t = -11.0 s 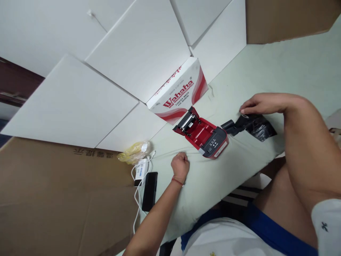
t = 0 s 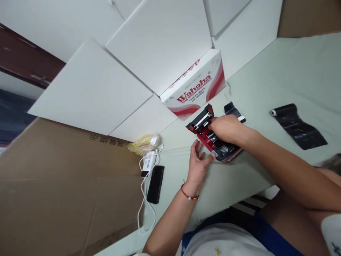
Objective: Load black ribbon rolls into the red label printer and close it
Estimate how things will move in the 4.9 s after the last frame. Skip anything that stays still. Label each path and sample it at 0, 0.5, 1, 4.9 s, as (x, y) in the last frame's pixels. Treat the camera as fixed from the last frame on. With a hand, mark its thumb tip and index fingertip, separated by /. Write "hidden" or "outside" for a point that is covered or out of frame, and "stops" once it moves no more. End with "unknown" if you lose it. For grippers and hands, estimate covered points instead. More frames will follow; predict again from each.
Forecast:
red label printer: (213, 139) (217, 137) (217, 137) (220, 140)
black ribbon roll with short tail: (218, 142) (217, 143) (272, 132) (267, 126)
left hand: (212, 153)/(199, 140) (200, 162)/(202, 164) (201, 173)/(205, 175) (206, 160)/(220, 144)
right hand: (214, 129)/(212, 132) (219, 133)/(216, 136) (273, 119)/(266, 119) (247, 157)/(236, 158)

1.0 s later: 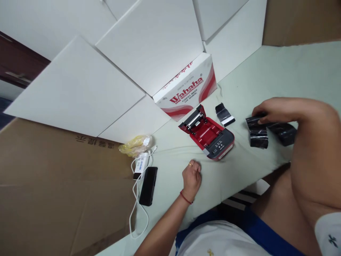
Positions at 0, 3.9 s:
black ribbon roll with short tail: (257, 130) (253, 125)
left hand: (195, 172)/(198, 174) (199, 159)/(212, 143)
right hand: (259, 119)/(253, 119) (236, 154)/(226, 156)

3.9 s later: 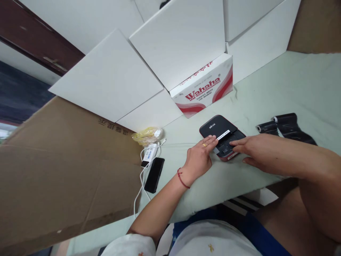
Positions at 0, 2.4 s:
small black roll with white strip: (224, 135) (261, 140)
left hand: (207, 155)/(222, 142) (190, 152)/(194, 152)
right hand: (245, 155)/(234, 156) (266, 137)/(257, 136)

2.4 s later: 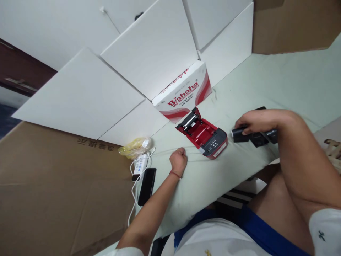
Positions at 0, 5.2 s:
small black roll with white strip: (241, 134) (220, 123)
left hand: (181, 157)/(185, 156) (184, 150)/(183, 158)
right hand: (244, 132)/(238, 131) (249, 108)/(244, 105)

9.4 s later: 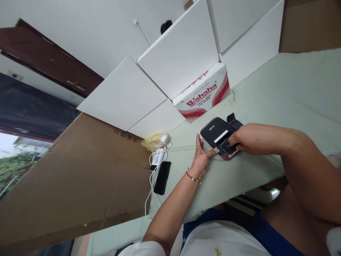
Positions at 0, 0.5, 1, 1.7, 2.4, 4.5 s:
black ribbon roll with long tail: hidden (222, 141) (249, 138) (289, 133) (289, 145) (289, 145)
black ribbon roll with short tail: hidden (267, 138) (267, 138) (267, 138) (266, 139) (232, 149)
left hand: (217, 149)/(199, 133) (201, 145)/(200, 142) (198, 157)/(201, 157) (197, 156)/(202, 157) (197, 156)/(202, 157) (236, 155)/(229, 163)
right hand: (243, 147)/(237, 153) (220, 130)/(217, 132) unknown

